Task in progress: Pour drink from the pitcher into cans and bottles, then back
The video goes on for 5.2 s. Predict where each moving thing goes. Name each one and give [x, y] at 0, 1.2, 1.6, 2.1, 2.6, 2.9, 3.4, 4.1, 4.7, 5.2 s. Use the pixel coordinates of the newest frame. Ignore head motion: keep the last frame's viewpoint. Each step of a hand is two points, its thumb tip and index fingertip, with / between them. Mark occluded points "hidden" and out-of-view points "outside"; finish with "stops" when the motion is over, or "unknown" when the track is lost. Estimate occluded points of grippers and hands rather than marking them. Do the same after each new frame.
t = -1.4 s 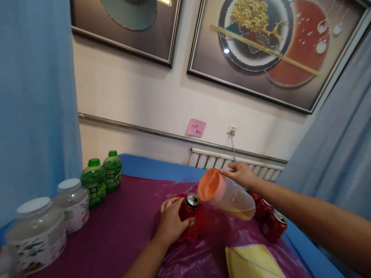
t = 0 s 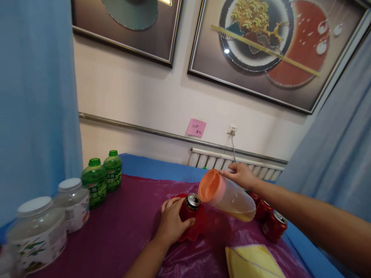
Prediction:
clear pitcher with orange lid: [228, 196] [229, 197] [229, 196] [229, 198] [227, 200] [222, 202] [224, 196] [240, 193] stops
left hand: [191, 220]/[189, 200] [192, 220]/[189, 200] [192, 220]/[189, 200] [192, 220]/[189, 200] [192, 220]/[189, 200] [189, 218]/[187, 199] [189, 211]/[184, 195] [192, 213]/[185, 196] [192, 214]/[185, 196] [194, 216]/[189, 196]
right hand: [219, 171]/[236, 174] [218, 172]/[236, 175] [219, 172]/[236, 175] [220, 174]/[236, 177] [219, 175]/[235, 179] [224, 175]/[237, 183] [242, 181]/[243, 192] [226, 220]/[228, 211] [206, 229]/[206, 227] [212, 227]/[209, 221]

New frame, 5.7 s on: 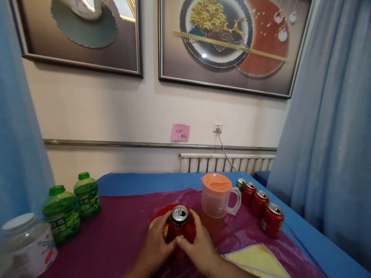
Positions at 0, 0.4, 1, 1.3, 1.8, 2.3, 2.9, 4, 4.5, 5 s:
red can with black rim: [179, 225] [182, 230] [184, 225] [214, 216] [293, 234] [292, 234] [300, 244] stops
left hand: [179, 235]/[176, 212] [179, 241]/[178, 214] [182, 245]/[180, 211] [183, 234]/[178, 206] [178, 224]/[175, 206] [179, 224]/[178, 208] [177, 225]/[176, 211] outside unknown
right hand: [180, 241]/[188, 210] [181, 244]/[186, 214] [182, 236]/[188, 210] [211, 227]/[216, 203] [290, 232]/[300, 224] [290, 234]/[304, 228] outside outside outside outside

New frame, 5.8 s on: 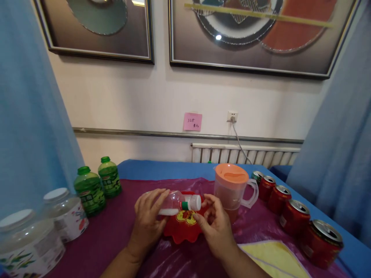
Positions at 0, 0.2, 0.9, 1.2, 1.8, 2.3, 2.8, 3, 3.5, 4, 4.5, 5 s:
clear plastic bottle with green neck band: [169, 203] [173, 206] [174, 206] [173, 205] [174, 205] [173, 204] [174, 203] [170, 201] [160, 198] [147, 189] [147, 176] [180, 198]
white bottle cap: [196, 202] [201, 208] [200, 211] [198, 211] [200, 211] [198, 208] [200, 209] [200, 208] [183, 263] outside outside hidden
left hand: [166, 209]/[168, 193] [167, 210]/[172, 195] [167, 211]/[172, 195] [166, 211]/[171, 194] [166, 211]/[173, 195] [166, 210]/[172, 194] [166, 209]/[172, 193] [165, 208]/[169, 191] [165, 203]/[157, 186] [155, 192]/[141, 183] [157, 179]/[147, 172] [184, 202]/[177, 189]
right hand: [195, 215]/[202, 197] [197, 214]/[199, 204] [196, 216]/[197, 209] [199, 220]/[195, 205] [200, 215]/[198, 204] [201, 217]/[193, 208] [198, 215]/[197, 199] [200, 216]/[198, 200] outside/[180, 261] outside outside outside/[178, 277]

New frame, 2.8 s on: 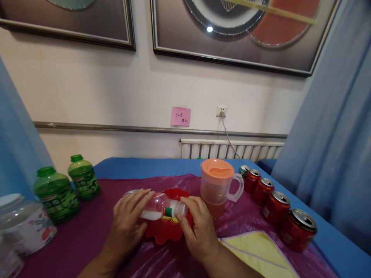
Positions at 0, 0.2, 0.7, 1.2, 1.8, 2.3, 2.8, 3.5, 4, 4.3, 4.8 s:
clear pitcher with orange lid: [216, 187] [216, 187] [216, 187] [216, 187] [216, 187] [216, 187] [216, 187] [211, 183] [207, 179] [209, 176] [208, 173]
clear plastic bottle with green neck band: [154, 205] [150, 203] [139, 200] [124, 192] [121, 178] [163, 199] [170, 205] stops
white bottle cap: [183, 209] [183, 208] [161, 271] outside outside hidden hidden hidden hidden hidden hidden
left hand: [146, 212]/[153, 195] [145, 211]/[149, 193] [145, 205]/[136, 188] [133, 194]/[118, 185] [133, 180]/[123, 173] [166, 203]/[159, 190] [171, 212]/[164, 194] stops
right hand: [180, 217]/[180, 199] [182, 217]/[180, 201] outside/[158, 268] outside outside outside [238, 179]/[244, 173] [223, 153]/[233, 166] [208, 141]/[222, 152] [203, 139]/[217, 148] [197, 139]/[214, 145]

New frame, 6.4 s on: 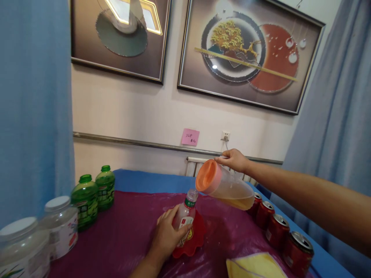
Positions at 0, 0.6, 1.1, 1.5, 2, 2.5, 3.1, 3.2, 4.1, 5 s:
right hand: [214, 160]/[227, 163] [212, 158]/[226, 161] [211, 157]/[228, 159] [211, 156]/[229, 157] stops

